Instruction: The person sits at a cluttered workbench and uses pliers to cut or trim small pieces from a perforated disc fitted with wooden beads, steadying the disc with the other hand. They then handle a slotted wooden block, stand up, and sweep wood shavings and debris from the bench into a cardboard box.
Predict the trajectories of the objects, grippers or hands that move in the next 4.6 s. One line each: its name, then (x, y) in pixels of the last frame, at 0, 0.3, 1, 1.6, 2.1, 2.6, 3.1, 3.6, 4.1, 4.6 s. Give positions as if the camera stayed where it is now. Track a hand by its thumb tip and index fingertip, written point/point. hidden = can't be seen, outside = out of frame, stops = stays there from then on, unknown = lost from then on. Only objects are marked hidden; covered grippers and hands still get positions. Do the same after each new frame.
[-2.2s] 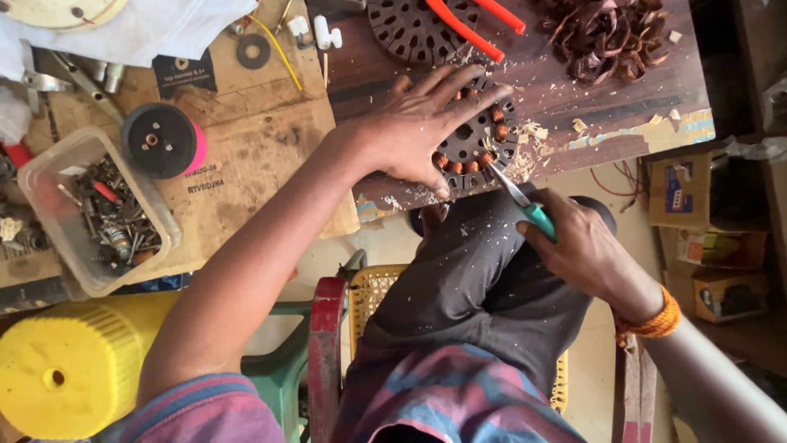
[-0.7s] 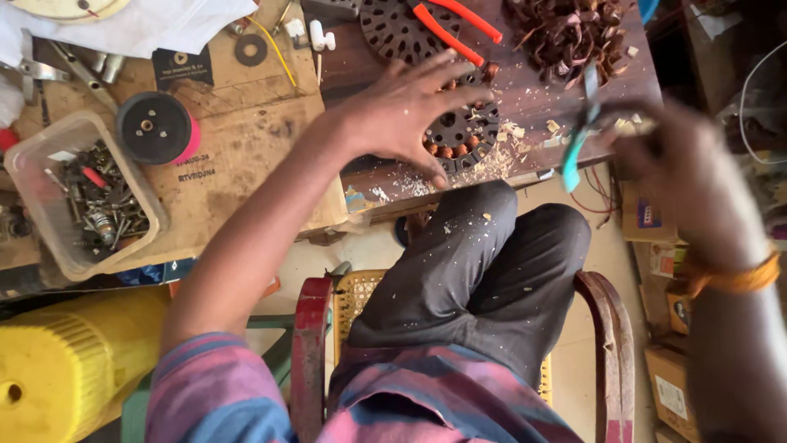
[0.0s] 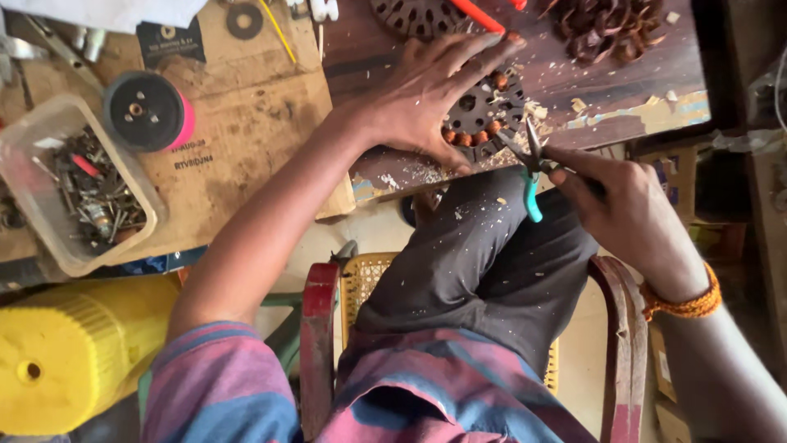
teal-handled needle-nose pliers: (536, 165) (519, 182) (531, 188) (524, 183) (648, 152) (656, 108) (540, 176) (528, 184) (521, 194) (530, 201)
perforated stator disc with copper coils: (481, 113) (473, 124) (482, 116) (485, 114) (478, 108) (467, 116) (469, 121) stops
copper wire coil: (494, 127) (494, 127) (494, 127) (501, 147) (667, 100) hidden hidden hidden hidden hidden
copper wire coil: (481, 137) (481, 137) (481, 137) (481, 137) (481, 137) (481, 137) (481, 137) (481, 137) (494, 149) (518, 166)
left hand: (453, 185)/(513, 44) (446, 190)/(505, 77) (459, 186)/(518, 64) (458, 186)/(516, 60) (498, 184)/(505, 54) (437, 189)/(492, 80) (439, 193)/(499, 57) (433, 191)/(500, 66) (432, 194)/(508, 75) (452, 194)/(504, 51)
right hand: (555, 174)/(549, 146) (529, 198)/(525, 161) (548, 223)/(536, 187) (512, 192)/(530, 163) (622, 159)/(638, 157) (687, 131)/(680, 104) (565, 191)/(552, 158) (538, 203)/(536, 172) (515, 220)/(507, 212) (515, 203)/(528, 185)

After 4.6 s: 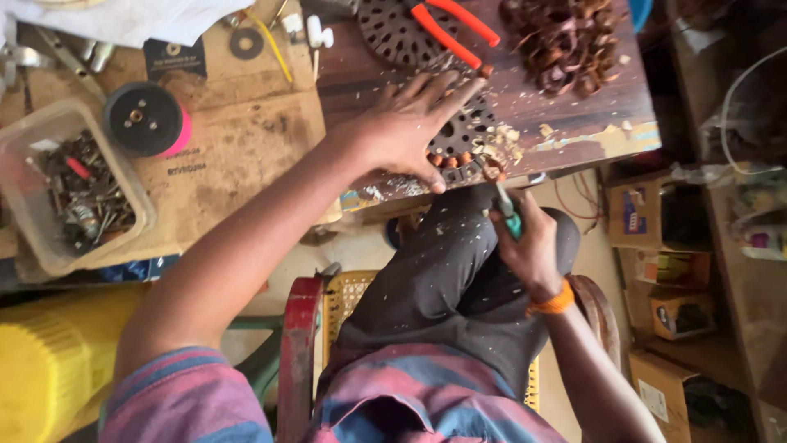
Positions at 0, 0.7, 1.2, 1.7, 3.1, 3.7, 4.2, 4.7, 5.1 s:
teal-handled needle-nose pliers: (508, 210) (626, 108) (520, 185) (495, 190) (493, 202) (618, 106) (553, 178) (489, 192) (487, 209)
perforated stator disc with copper coils: (455, 133) (447, 135) (448, 133) (447, 138) stops
left hand: (435, 199)/(482, 74) (425, 198)/(475, 96) (431, 197)/(474, 71) (420, 202)/(474, 87) (425, 203)/(477, 89) (437, 209)/(465, 87) (424, 205)/(473, 96) (417, 207)/(472, 93) (412, 205)/(477, 95)
right hand: (494, 212)/(506, 196) (648, 106)/(647, 100) (531, 200)/(529, 168) (498, 200)/(506, 169) (488, 207)/(492, 183) (605, 120)/(629, 98) (568, 194)/(568, 154) (495, 209)/(496, 178) (499, 233)/(466, 216)

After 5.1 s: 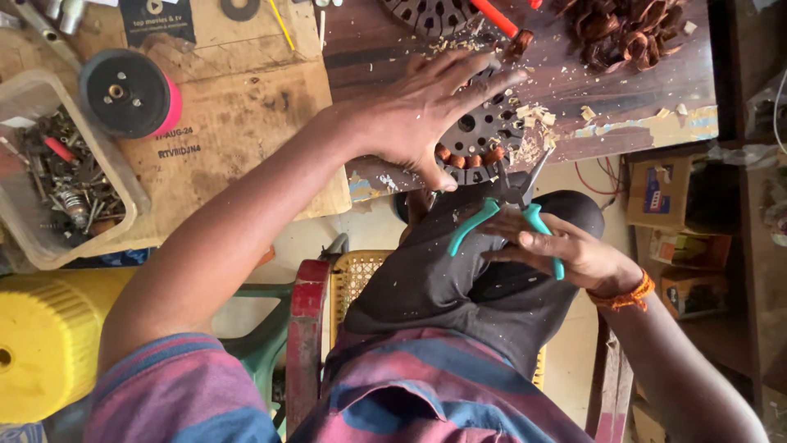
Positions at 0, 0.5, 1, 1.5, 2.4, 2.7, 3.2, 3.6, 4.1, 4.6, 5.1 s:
teal-handled needle-nose pliers: (515, 204) (521, 203) (537, 212) (701, 51) (533, 183) (530, 196) (537, 196) (523, 189) (663, 120) (716, 85) (532, 179)
copper wire coil: (494, 155) (495, 152) (537, 159) hidden hidden hidden hidden hidden hidden hidden hidden
copper wire coil: (475, 161) (475, 161) (475, 161) (475, 161) (475, 161) (475, 161) (475, 161) (503, 154) (657, 57) hidden hidden
left hand: (431, 195)/(515, 73) (438, 197)/(511, 71) (454, 194)/(507, 69) (464, 181)/(506, 44) (444, 198)/(521, 76) (446, 193)/(521, 72) (449, 189)/(517, 78) (455, 186)/(518, 75) (477, 198)/(506, 49) (432, 194)/(505, 92) (432, 192)/(505, 87)
right hand: (528, 233)/(491, 209) (516, 216)/(531, 202) (510, 225)/(508, 216) (721, 40)/(756, 12) (545, 204)/(541, 166) (530, 219)/(529, 171) (530, 212)/(544, 180) (510, 184)/(519, 181) (643, 134)/(661, 142) (749, 98)/(746, 69) (548, 197)/(543, 163)

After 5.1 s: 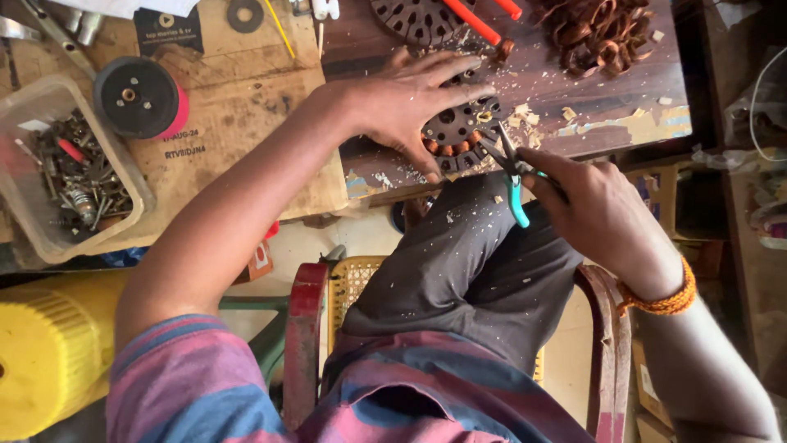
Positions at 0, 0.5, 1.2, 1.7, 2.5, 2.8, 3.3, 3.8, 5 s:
teal-handled needle-nose pliers: (515, 169) (499, 185) (529, 188) (663, 46) (537, 172) (514, 170) (505, 185) (502, 186) (671, 60)
copper wire coil: (475, 138) (475, 138) (498, 157) hidden hidden hidden hidden hidden hidden
left hand: (423, 188)/(488, 88) (421, 188)/(490, 96) (464, 191)/(483, 71) (425, 59)/(395, 31) (423, 197)/(489, 83) (425, 198)/(486, 69) (427, 194)/(490, 68) (431, 195)/(490, 69) (423, 185)/(478, 86)
right hand: (531, 184)/(525, 154) (521, 213)/(483, 198) (526, 199)/(537, 181) (675, 50)/(695, 36) (560, 187)/(555, 152) (533, 183)/(525, 157) (526, 198)/(501, 190) (508, 207)/(517, 175) (705, 48)/(712, 50)

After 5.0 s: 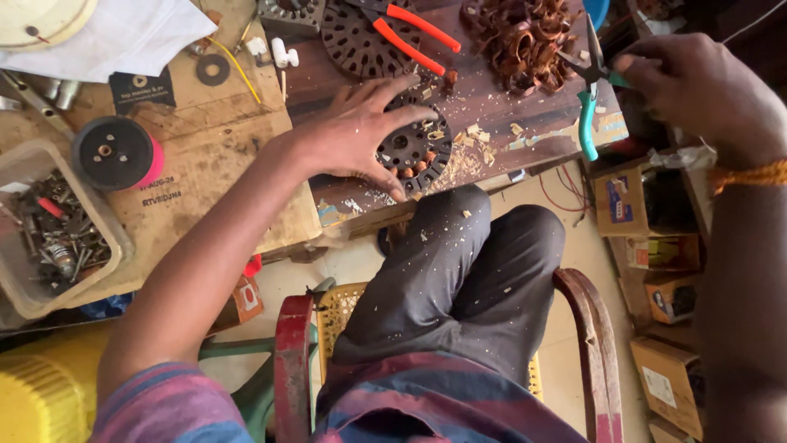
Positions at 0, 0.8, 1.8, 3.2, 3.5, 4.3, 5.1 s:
teal-handled needle-nose pliers: (595, 75) (485, 180) (473, 193) (521, 200) (601, 75) (467, 180) (463, 211)
copper wire coil: (429, 156) (429, 156) (429, 156) (504, 154) hidden hidden hidden
left hand: (391, 207)/(430, 113) (404, 213)/(431, 102) (384, 217)/(438, 98) (423, 214)/(416, 83) (413, 181)/(393, 64) (387, 215)/(431, 102) (379, 219)/(433, 100)
right hand: (619, 63)/(628, 64) (503, 189)/(496, 167) (493, 185)/(489, 178) (505, 204)/(507, 194) (583, 93)/(605, 87) (480, 188)/(471, 159) (469, 226)/(447, 234)

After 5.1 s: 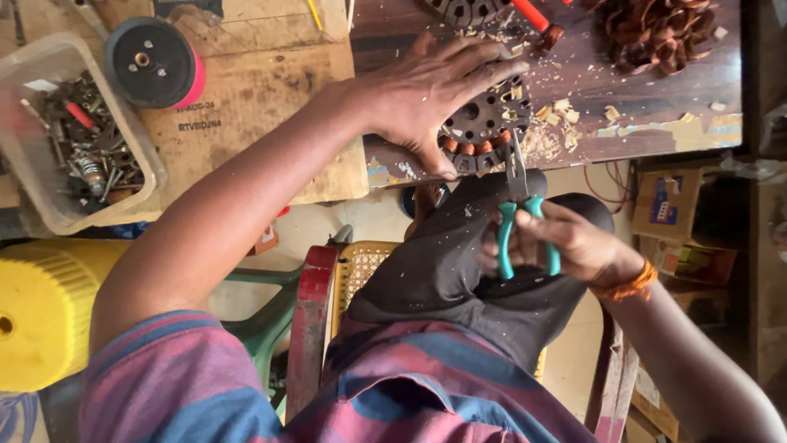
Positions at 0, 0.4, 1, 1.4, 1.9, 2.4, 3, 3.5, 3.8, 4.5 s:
teal-handled needle-nose pliers: (520, 196) (524, 183) (750, 42) (781, 27) (546, 183) (524, 182) (523, 193) (635, 173) (734, 40) (777, 24)
copper wire coil: (486, 146) (486, 146) (486, 146) (486, 146) (486, 146) (486, 146) (495, 141) (643, 125) hidden hidden
left hand: (427, 187)/(521, 62) (433, 186)/(522, 62) (477, 176)/(501, 11) (463, 171)/(500, 33) (441, 199)/(520, 65) (435, 192)/(520, 64) (431, 187)/(522, 70) (444, 196)/(521, 64) (497, 159)/outside (484, 172)/(521, 74)
right hand: (524, 213)/(495, 215) (527, 196)/(540, 172) (709, 66)/(745, 67) outside (563, 196)/(560, 164) (532, 204)/(538, 182) (515, 227)/(534, 183) (609, 186)/(618, 170) (706, 75)/(730, 72) outside

